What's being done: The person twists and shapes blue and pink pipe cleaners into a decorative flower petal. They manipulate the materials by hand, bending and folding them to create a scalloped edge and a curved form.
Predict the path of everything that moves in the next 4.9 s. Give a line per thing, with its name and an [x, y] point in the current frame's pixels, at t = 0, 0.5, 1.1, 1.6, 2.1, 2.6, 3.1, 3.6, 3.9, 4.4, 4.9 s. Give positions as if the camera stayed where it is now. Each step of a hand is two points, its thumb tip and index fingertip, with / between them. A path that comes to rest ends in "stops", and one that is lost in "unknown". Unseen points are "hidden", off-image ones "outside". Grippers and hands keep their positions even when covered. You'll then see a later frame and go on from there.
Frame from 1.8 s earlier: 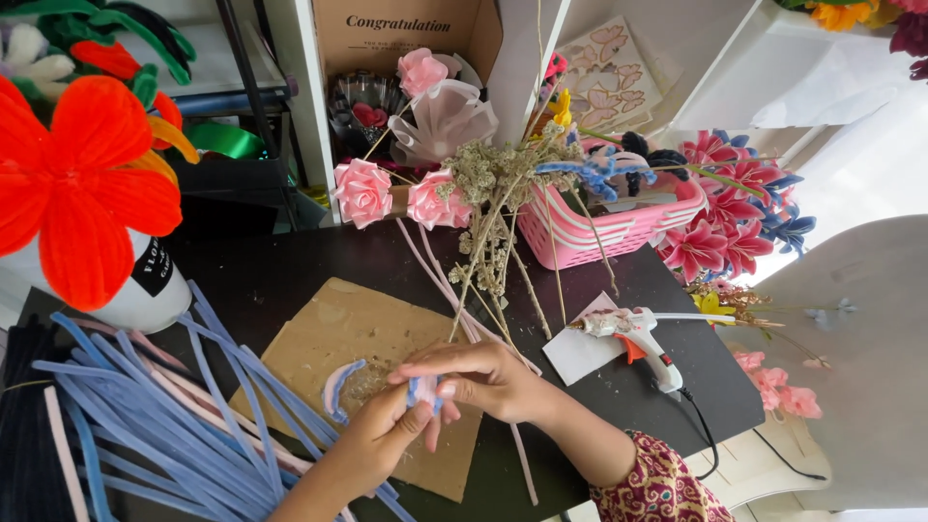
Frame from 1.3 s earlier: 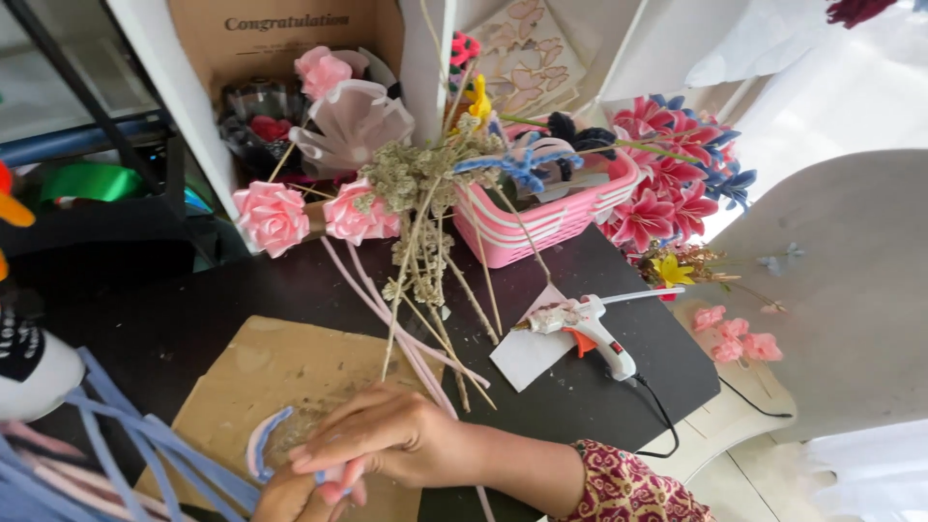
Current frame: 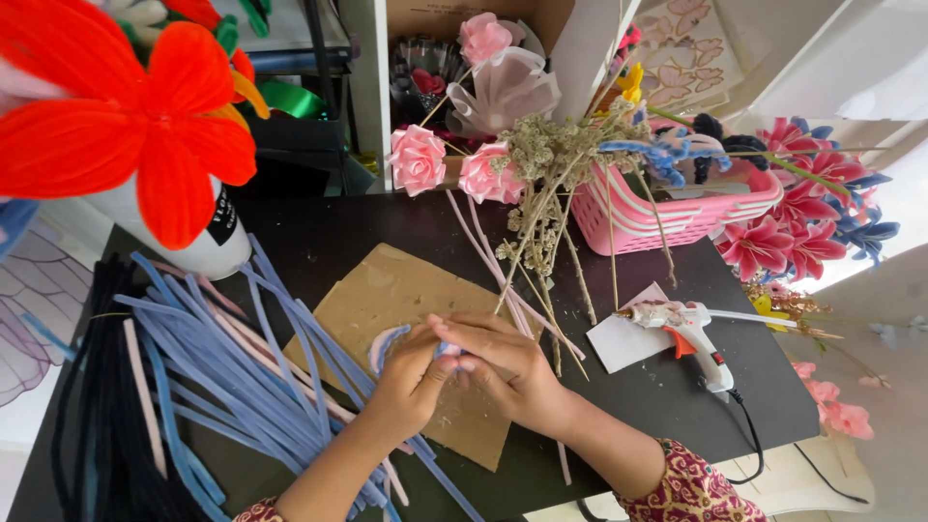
blue and pink pipe cleaner petal: [448, 351] [450, 356] [463, 361] [478, 371] [480, 351] [483, 365] [485, 374] [481, 371] [486, 370] [481, 368] [473, 354]
left hand: [451, 358]/[466, 377] [457, 370]/[466, 385] [477, 368]/[492, 393] [489, 380]/[503, 398] [475, 365]/[490, 386] [493, 388]/[508, 378] [497, 396]/[494, 416] [494, 398]/[499, 401] [472, 381]/[487, 394] [480, 380]/[471, 399] [492, 375]/[467, 363]
right hand: [459, 358]/[437, 328] [470, 361]/[437, 343] [501, 348]/[453, 339] [483, 395]/[460, 334] [478, 343]/[470, 302] [487, 386]/[469, 333] [478, 361]/[461, 344] [465, 368]/[463, 354] [460, 368]/[461, 366] [474, 371]/[481, 382] [474, 339]/[466, 321]

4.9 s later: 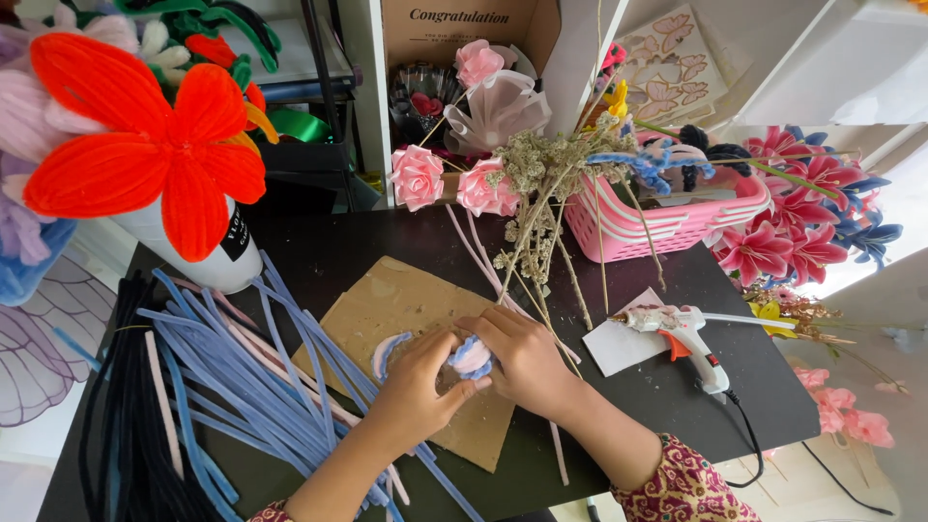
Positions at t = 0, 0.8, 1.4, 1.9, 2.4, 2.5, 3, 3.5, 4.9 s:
blue and pink pipe cleaner petal: [470, 357] [468, 338] [478, 351] [471, 347] [460, 334] [457, 331] [332, 270] [355, 282] [361, 307]
blue and pink pipe cleaner petal: [386, 352] [386, 352] [386, 352] [386, 352] [386, 352] [386, 352] [386, 352] [386, 352] [424, 294]
left hand: [488, 377]/[464, 366] [466, 359]/[465, 333] [481, 380]/[477, 366] [476, 371]/[472, 359] [462, 356]/[472, 354] [460, 354]/[461, 348] [340, 281]/[341, 284] [355, 285]/[363, 296] [364, 305]/[355, 312]
right hand: [470, 342]/[462, 325] [481, 356]/[462, 315] [491, 358]/[468, 330] [497, 336]/[468, 290] [477, 347]/[462, 329] [472, 347]/[460, 331] [428, 373]/[419, 364] [415, 327]/[393, 304] [433, 299]/[427, 285]

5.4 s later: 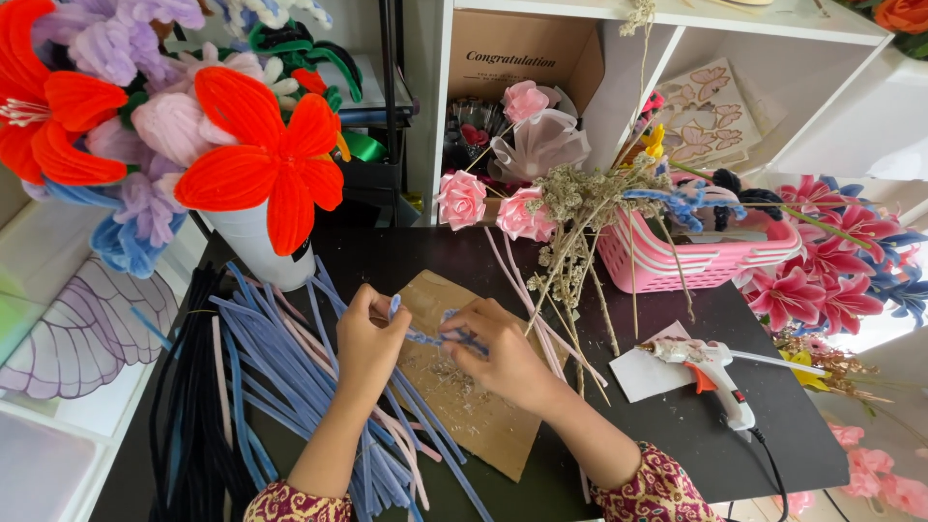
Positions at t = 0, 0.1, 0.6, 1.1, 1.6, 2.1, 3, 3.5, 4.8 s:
blue and pink pipe cleaner petal: [397, 313] [397, 313] [415, 292] [431, 297] [437, 301] [434, 300] [442, 297] [465, 307] [442, 300]
blue and pink pipe cleaner petal: [461, 334] [462, 342] [466, 326] [464, 304] [460, 307] [465, 300] [473, 376] stops
left hand: [399, 312]/[389, 320] [397, 313]/[387, 321] [417, 301]/[405, 288] [446, 331]/[437, 304] [448, 334]/[437, 307] [446, 332]/[436, 308] [444, 333]/[441, 316] [451, 338]/[452, 311] [457, 333]/[448, 318]
right hand: [447, 347]/[442, 332] [444, 356]/[440, 337] [463, 314]/[457, 305] [465, 324]/[468, 298] [460, 329]/[466, 303] [465, 320]/[479, 293] [459, 330]/[454, 318] [458, 344]/[463, 335] [463, 324]/[462, 321]

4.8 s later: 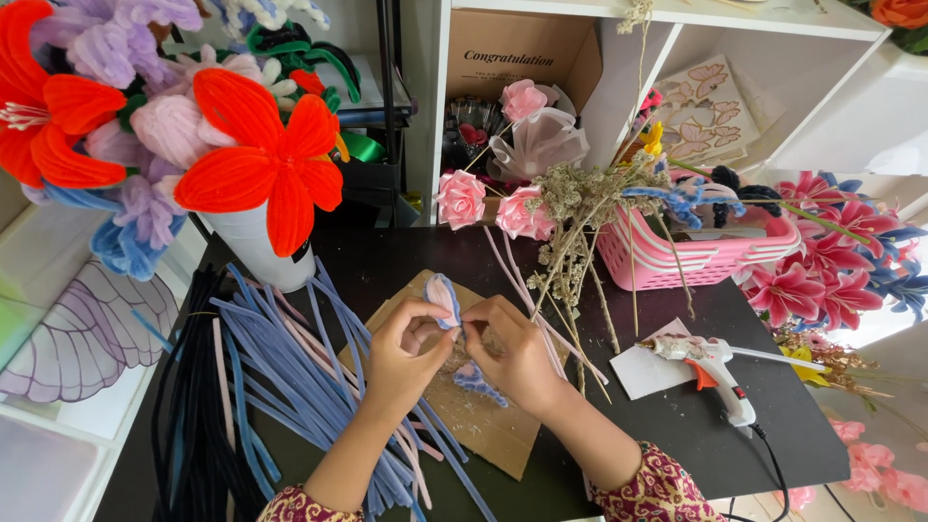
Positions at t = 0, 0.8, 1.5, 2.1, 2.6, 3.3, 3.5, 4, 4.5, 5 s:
blue and pink pipe cleaner petal: [442, 300] [447, 303] [463, 310] [460, 313] [461, 309] [460, 308] [459, 305] [462, 304] [460, 300] [469, 305]
right hand: [463, 324]/[462, 321] [470, 327]/[466, 331] [468, 350]/[461, 345] [462, 349]/[456, 341] [461, 344]/[459, 342] [460, 344]/[459, 342] [460, 340]/[461, 337] stops

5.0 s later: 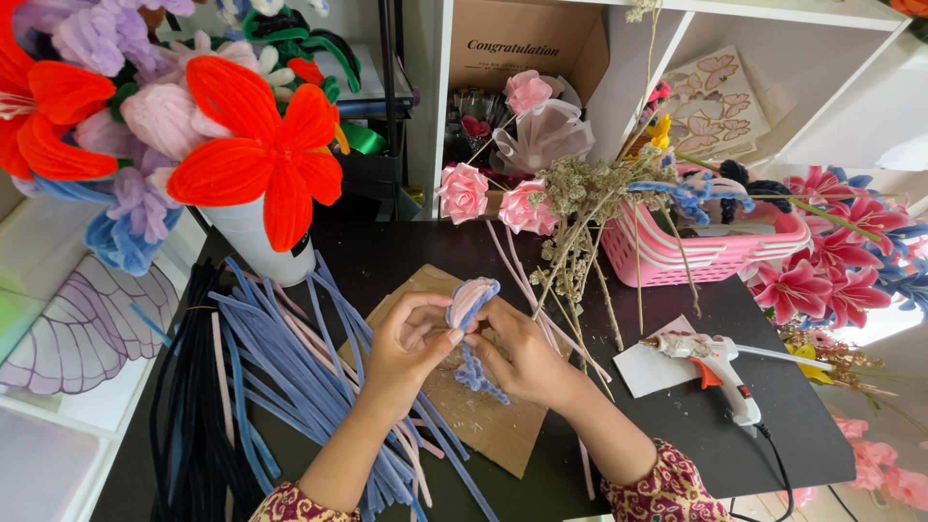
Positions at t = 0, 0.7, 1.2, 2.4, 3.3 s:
blue and pink pipe cleaner petal: [470, 302] [453, 292] [455, 302] [457, 309] [440, 298]
left hand: [465, 335]/[451, 302] [459, 327]/[439, 301] [461, 336]/[445, 280] [470, 352]/[445, 317] [451, 334]/[418, 287]
right hand: [461, 336]/[466, 330] [472, 327]/[468, 313] [468, 333]/[472, 329] [487, 340]/[480, 339] [464, 336]/[461, 319]

